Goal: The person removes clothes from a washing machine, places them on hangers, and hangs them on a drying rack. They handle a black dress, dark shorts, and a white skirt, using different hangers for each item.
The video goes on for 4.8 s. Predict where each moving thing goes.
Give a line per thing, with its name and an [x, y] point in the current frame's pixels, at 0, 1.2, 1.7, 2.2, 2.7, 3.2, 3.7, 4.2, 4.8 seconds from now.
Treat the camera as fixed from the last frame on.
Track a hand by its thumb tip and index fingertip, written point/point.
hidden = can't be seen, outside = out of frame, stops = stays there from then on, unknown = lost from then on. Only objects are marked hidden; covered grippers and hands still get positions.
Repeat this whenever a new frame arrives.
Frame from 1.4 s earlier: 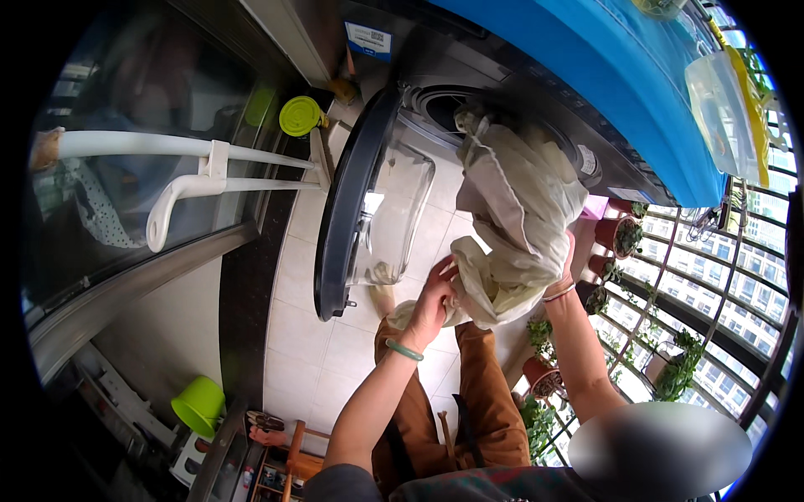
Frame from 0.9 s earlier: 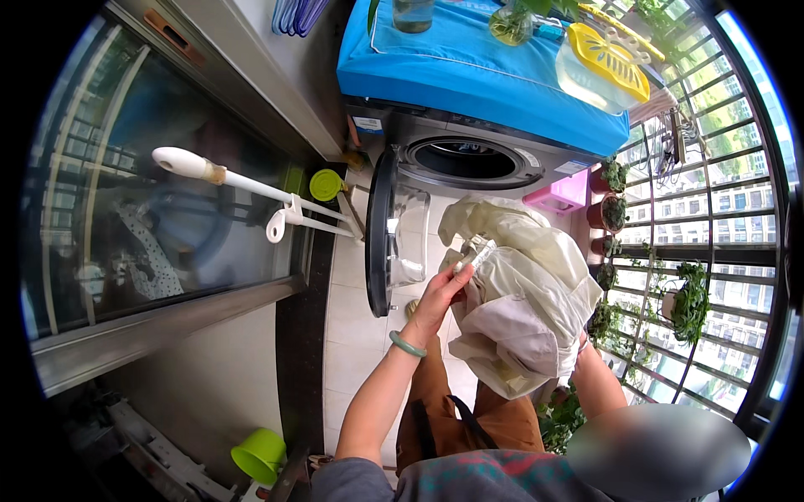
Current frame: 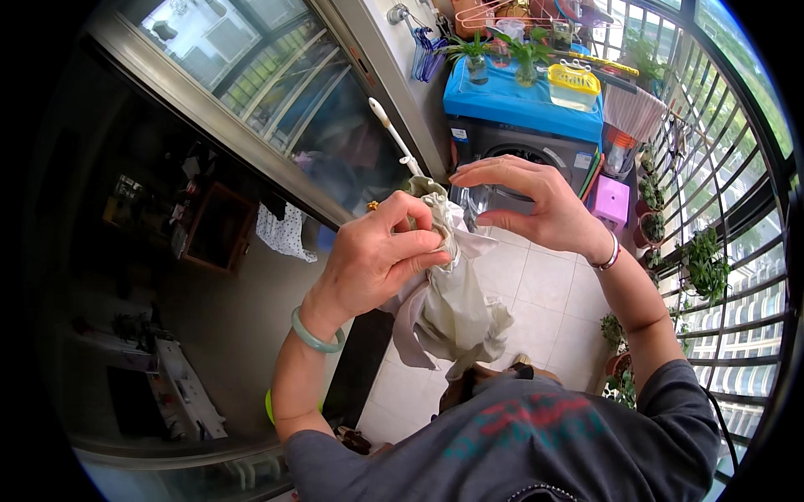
white drawstring garment: [450, 295] [347, 321] [401, 311] [459, 294] [417, 330] [412, 304] [407, 308] [426, 288] [461, 265]
left hand: [442, 256]/[426, 243] [315, 246]/[306, 237] [321, 292]/[316, 277] [392, 328]/[399, 313] [384, 272]/[370, 266] [381, 268]/[368, 265] [381, 233]/[370, 229] [345, 234]/[336, 224] [357, 250]/[360, 246]
right hand: [477, 225]/[474, 197] [405, 309]/[396, 270] [501, 223]/[499, 205] [549, 299]/[539, 292] [597, 266]/[590, 263] [491, 242]/[498, 251] [482, 372]/[470, 339] [549, 235]/[548, 217] [605, 205]/[601, 188]

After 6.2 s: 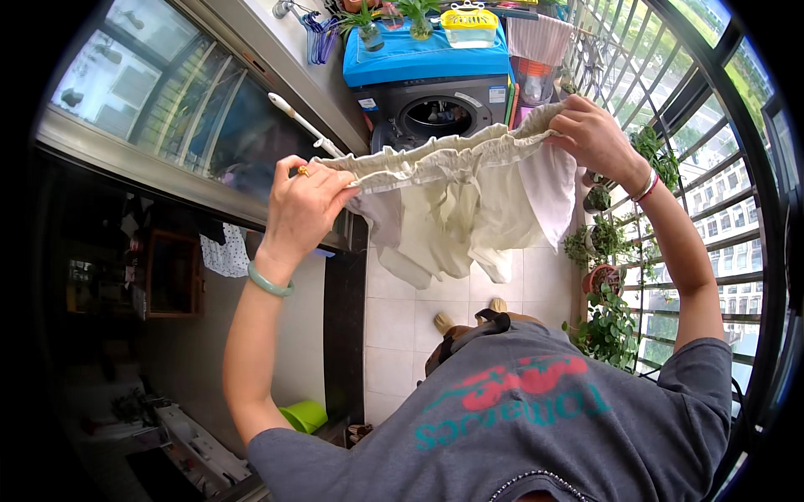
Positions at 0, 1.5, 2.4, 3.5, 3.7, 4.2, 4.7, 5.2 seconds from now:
white drawstring garment: [459, 201] [501, 116] [546, 70] [560, 52] [557, 56] [526, 49] [478, 64] [470, 122]
metal clip hanger: hidden hidden hidden [575, 56] [580, 66] [554, 81] [509, 68] [474, 84]
left hand: [354, 189]/[349, 182] [448, 107]/[432, 101] [542, 67]/[541, 68] [560, 57]/[559, 59] [553, 58]/[550, 59] [516, 30]/[515, 34] [460, 39]/[460, 38] [449, 128]/[435, 85]
right hand: [552, 142]/[562, 133] [572, 105]/[574, 104] [576, 77]/[569, 86] [577, 66]/[578, 72] [578, 81]/[580, 87] [570, 103]/[564, 103] [534, 83]/[524, 70] [480, 72]/[462, 67]

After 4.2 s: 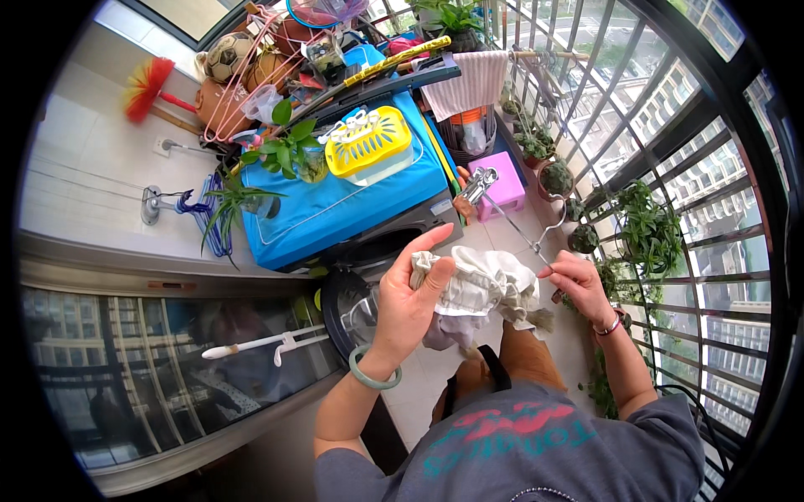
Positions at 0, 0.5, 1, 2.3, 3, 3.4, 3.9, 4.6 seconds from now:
white drawstring garment: [480, 291] [421, 469] outside outside outside outside outside outside
metal clip hanger: [521, 233] [464, 425] outside outside outside outside outside outside
left hand: [453, 261]/[450, 232] [381, 448]/[379, 434] outside outside outside outside outside outside
right hand: [552, 275]/[542, 275] [503, 404]/[485, 362] outside outside outside outside outside outside

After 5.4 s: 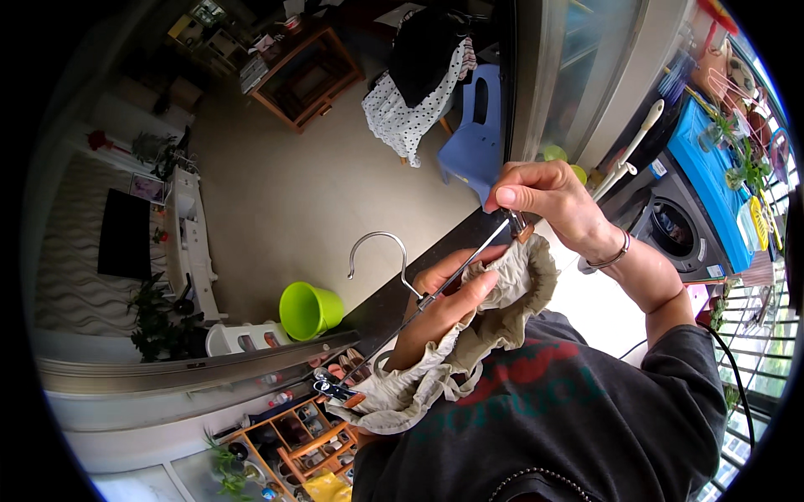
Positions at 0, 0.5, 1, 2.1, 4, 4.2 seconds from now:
white drawstring garment: [465, 339] [452, 291] [403, 236] [315, 62] [409, 58] [409, 58]
metal clip hanger: [427, 301] [408, 229] [369, 151] [291, 19] hidden hidden
left hand: [496, 275]/[504, 253] [463, 194]/[469, 178] [405, 132]/[409, 119] [343, 147]/[356, 156] [399, 93]/[427, 95] [437, 111]/[465, 116]
right hand: [498, 195]/[492, 207] [471, 127]/[468, 145] [425, 128]/[426, 117] [309, 23]/[312, 23] [468, 103]/[454, 98] [508, 149]/[494, 132]

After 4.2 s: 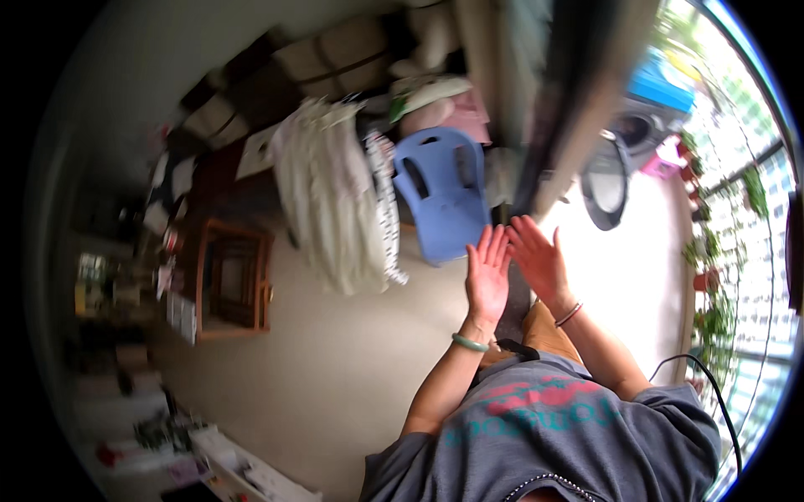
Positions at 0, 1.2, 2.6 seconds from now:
left hand: [467, 246]/[488, 226] [655, 178]/[653, 178] [625, 164]/[626, 164]
right hand: [560, 227]/[523, 217] [670, 172]/[660, 174] [655, 147]/[648, 147]

